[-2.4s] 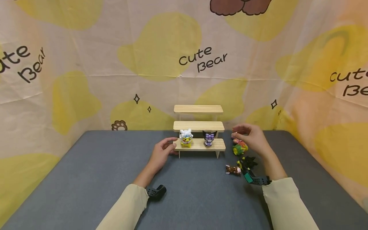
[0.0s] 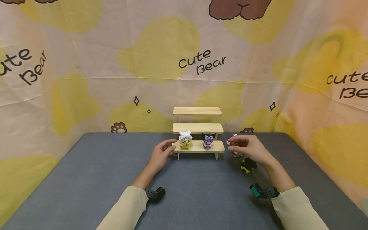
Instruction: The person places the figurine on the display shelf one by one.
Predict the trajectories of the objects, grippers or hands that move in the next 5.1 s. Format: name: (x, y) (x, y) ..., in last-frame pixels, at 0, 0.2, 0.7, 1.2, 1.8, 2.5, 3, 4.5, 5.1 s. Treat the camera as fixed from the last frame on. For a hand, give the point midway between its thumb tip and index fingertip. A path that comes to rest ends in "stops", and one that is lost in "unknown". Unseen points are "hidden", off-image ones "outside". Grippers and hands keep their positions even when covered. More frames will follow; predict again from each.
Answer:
small brown animal figurine: (232, 144) (234, 139) (228, 128) (212, 120) (193, 118) (183, 122) stops
right hand: (225, 146) (228, 139) (221, 128) (206, 121) (186, 118) (177, 121) (177, 123) (223, 135) (239, 155)

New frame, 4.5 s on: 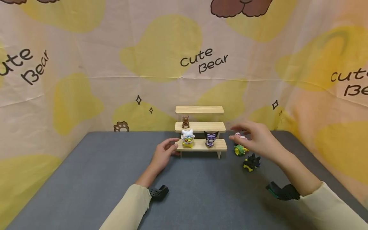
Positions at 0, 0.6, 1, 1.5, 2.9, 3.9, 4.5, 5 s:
yellow figurine with spiky black hood: (252, 163) (252, 163) (252, 163) (252, 162) (260, 159) (262, 158) (263, 155) (261, 152)
right hand: (226, 135) (243, 154) (243, 160) (244, 166) (253, 163) (259, 160) (256, 156) (251, 150)

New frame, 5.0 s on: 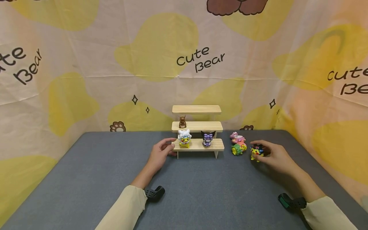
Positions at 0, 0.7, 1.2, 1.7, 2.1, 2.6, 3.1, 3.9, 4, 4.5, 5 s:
yellow figurine with spiky black hood: (258, 151) (254, 146) (245, 133) (231, 124) (218, 119) (207, 120) stops
right hand: (248, 150) (246, 144) (238, 132) (224, 125) (211, 118) (201, 119) (201, 121) (224, 112) (227, 114) (240, 128) (242, 135)

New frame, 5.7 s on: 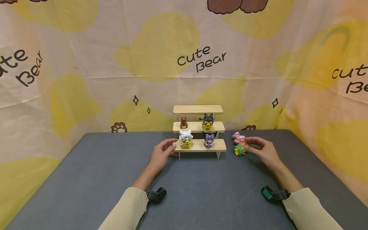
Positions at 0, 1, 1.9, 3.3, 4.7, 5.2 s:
pink-hooded figurine in green outfit: (241, 149) (241, 149) (241, 150) (241, 150) (235, 132) (219, 117)
right hand: (241, 143) (239, 147) (239, 148) (238, 148) (232, 129) (215, 114)

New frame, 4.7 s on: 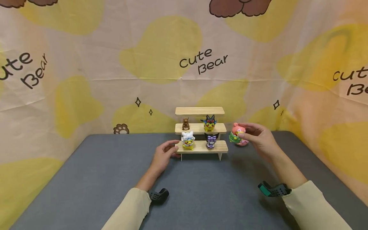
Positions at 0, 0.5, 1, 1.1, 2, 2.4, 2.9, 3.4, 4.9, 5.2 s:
pink-hooded figurine in green outfit: (237, 134) (221, 118) (204, 102) (201, 101) (190, 104) stops
right hand: (235, 130) (217, 116) (200, 99) (196, 97) (184, 102) (185, 102) (185, 103) (184, 102) (232, 113) (234, 120)

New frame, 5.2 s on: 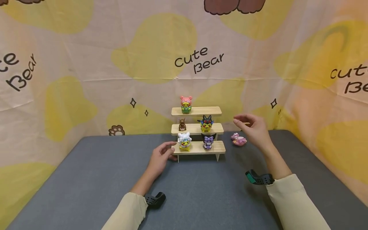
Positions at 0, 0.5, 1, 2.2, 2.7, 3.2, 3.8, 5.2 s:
pale pink figurine with bow: (239, 140) (239, 140) (239, 138) (238, 137) (239, 139) (238, 139) (237, 140) (237, 126)
right hand: (231, 120) (237, 130) (236, 136) (236, 134) (235, 135) (232, 136) (230, 138) (232, 123)

